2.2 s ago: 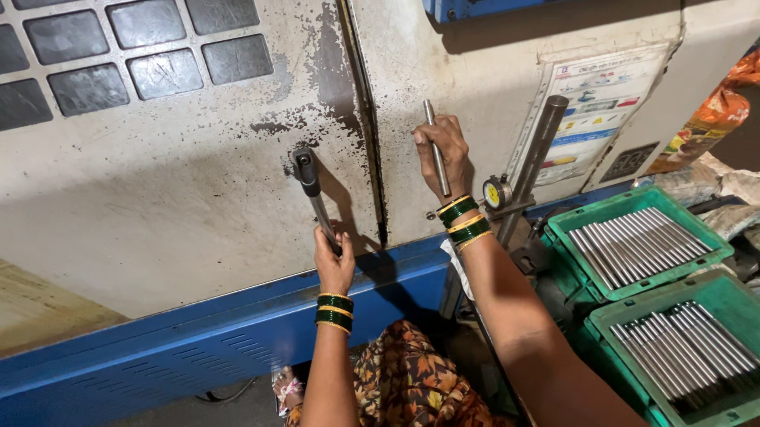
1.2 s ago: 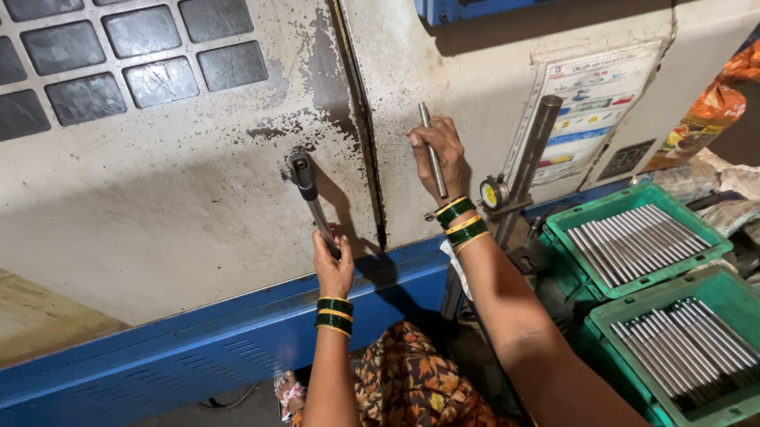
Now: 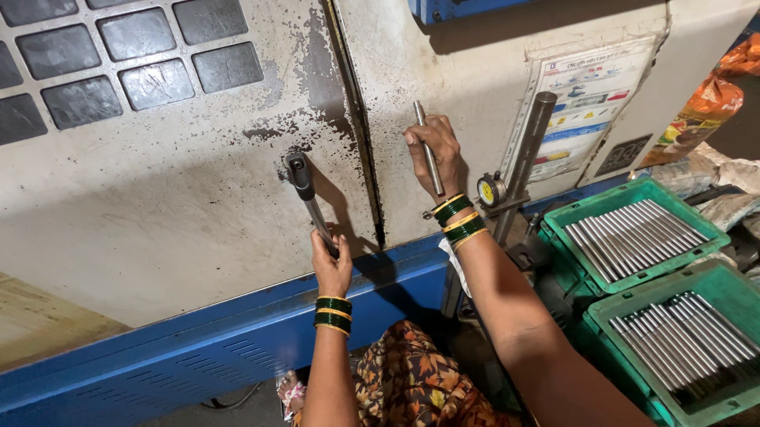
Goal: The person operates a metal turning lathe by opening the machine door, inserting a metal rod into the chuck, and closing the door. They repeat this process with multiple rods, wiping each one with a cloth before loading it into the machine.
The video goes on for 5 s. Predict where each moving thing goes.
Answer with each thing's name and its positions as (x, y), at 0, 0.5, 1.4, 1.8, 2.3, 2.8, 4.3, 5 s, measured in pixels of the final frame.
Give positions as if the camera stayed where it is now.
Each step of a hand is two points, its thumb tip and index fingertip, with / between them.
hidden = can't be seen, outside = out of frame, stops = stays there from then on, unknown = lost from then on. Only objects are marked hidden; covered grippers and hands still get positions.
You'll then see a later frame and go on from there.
sliding lathe door with windows: (171, 160) (172, 160) (169, 162) (169, 164) (162, 166) (159, 170) (34, 189) outside
steel rod: (429, 148) (428, 148) (427, 150) (429, 149) (427, 150) (428, 153) (361, 237) (269, 245)
left hand: (342, 235)/(332, 228) (342, 235)/(331, 227) (342, 236)/(331, 230) (342, 235)/(331, 228) (341, 239)/(330, 231) (341, 242)/(327, 233) (235, 232)/(244, 240) (97, 257)/(111, 261)
right hand: (407, 132)/(408, 133) (406, 132)/(408, 134) (405, 132)/(407, 133) (405, 131)/(407, 133) (403, 134)/(406, 135) (406, 137)/(406, 139) (345, 222)/(330, 227) (248, 246)/(251, 247)

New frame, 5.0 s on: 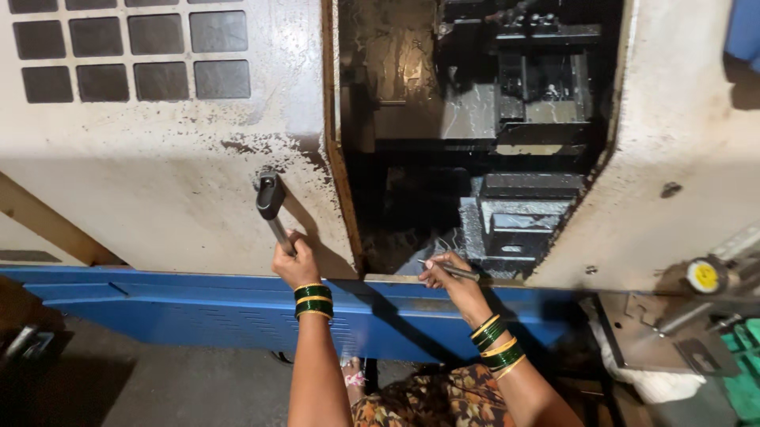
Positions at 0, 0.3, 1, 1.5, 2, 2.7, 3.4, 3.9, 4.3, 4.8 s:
sliding lathe door with windows: (137, 148) (112, 143) (135, 128) (122, 132) (122, 131) (120, 134) (121, 136) (113, 134) (111, 137) (102, 164)
steel rod: (449, 269) (416, 225) (393, 110) (416, 118) (393, 112) (382, 97) (372, 93) (373, 95) (383, 102) (383, 102)
steel rod: hidden (379, 95) (370, 81) (386, 87) (401, 93) (379, 114) (362, 120) (362, 124) (392, 133) hidden
left hand: (292, 229)/(299, 236) (251, 219)/(264, 223) (230, 204)/(244, 213) (227, 208)/(239, 213) (225, 209)/(238, 216) (225, 208)/(237, 215) (225, 209)/(238, 216) (224, 209)/(236, 216) (222, 210)/(235, 219) (225, 244)/(237, 256)
right hand: (429, 264)/(427, 264) (396, 226)/(397, 219) (375, 84)/(380, 93) (405, 80)/(406, 98) (401, 83)/(394, 104) (374, 91)/(380, 110) (354, 121)/(386, 87) (354, 124)/(387, 89) (390, 140)/(385, 108) unknown

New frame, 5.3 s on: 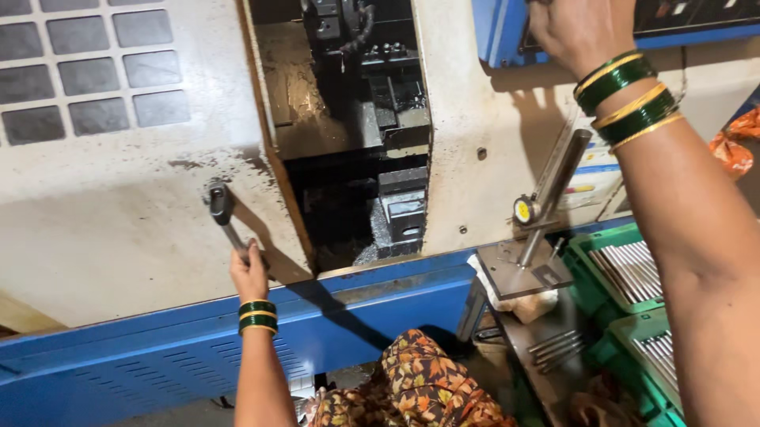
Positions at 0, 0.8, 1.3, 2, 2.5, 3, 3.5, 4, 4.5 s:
sliding lathe door with windows: (119, 178) (278, 155) (282, 154) (325, 190) stops
steel rod: hidden (560, 18) (553, 129) (546, 229) (541, 247) (531, 268) (530, 253) (531, 243) (528, 236)
left hand: (253, 232)/(256, 245) (411, 213)/(404, 218) (415, 213)/(405, 213) (511, 301)/(511, 285) (538, 330)/(537, 316) (532, 332)/(530, 322) (531, 342)/(528, 332) (530, 341)/(527, 335) (528, 347)/(525, 341)
right hand: (538, 6)/(544, 6) (563, 23)/(553, 16) unknown

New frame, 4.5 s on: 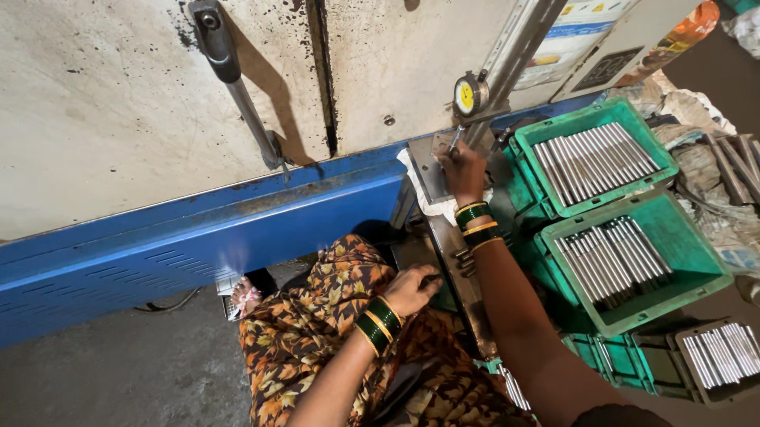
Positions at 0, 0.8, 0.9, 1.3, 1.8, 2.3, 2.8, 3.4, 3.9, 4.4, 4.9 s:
steel rod: (454, 145) (453, 157) (454, 168) (494, 198) (472, 196) (405, 235) (375, 279) (362, 290) (363, 284) (373, 277) (413, 227)
small flat metal snap gauge: (482, 182) (482, 182) (482, 182) (482, 182) (436, 214) (384, 251) (356, 265) (355, 278) (355, 279) (363, 273) (368, 263)
left hand: (439, 283)/(437, 272) (440, 295)/(436, 281) (441, 298)/(437, 285) (433, 310)/(433, 299) (426, 290)/(429, 277) (369, 244)/(379, 243) (333, 260)/(344, 260) (334, 269)/(350, 269) (331, 263)/(351, 270) (344, 261)/(363, 268) (354, 254)/(369, 261)
right hand: (435, 150)/(441, 147) (434, 164)/(439, 162) (432, 177)/(439, 176) (467, 201)/(481, 200) (465, 199)/(475, 189) (397, 255)/(395, 241) (385, 288)/(386, 270) (375, 296)/(375, 283) (381, 284)/(372, 275) (392, 278)/(382, 272) (420, 244)/(407, 233)

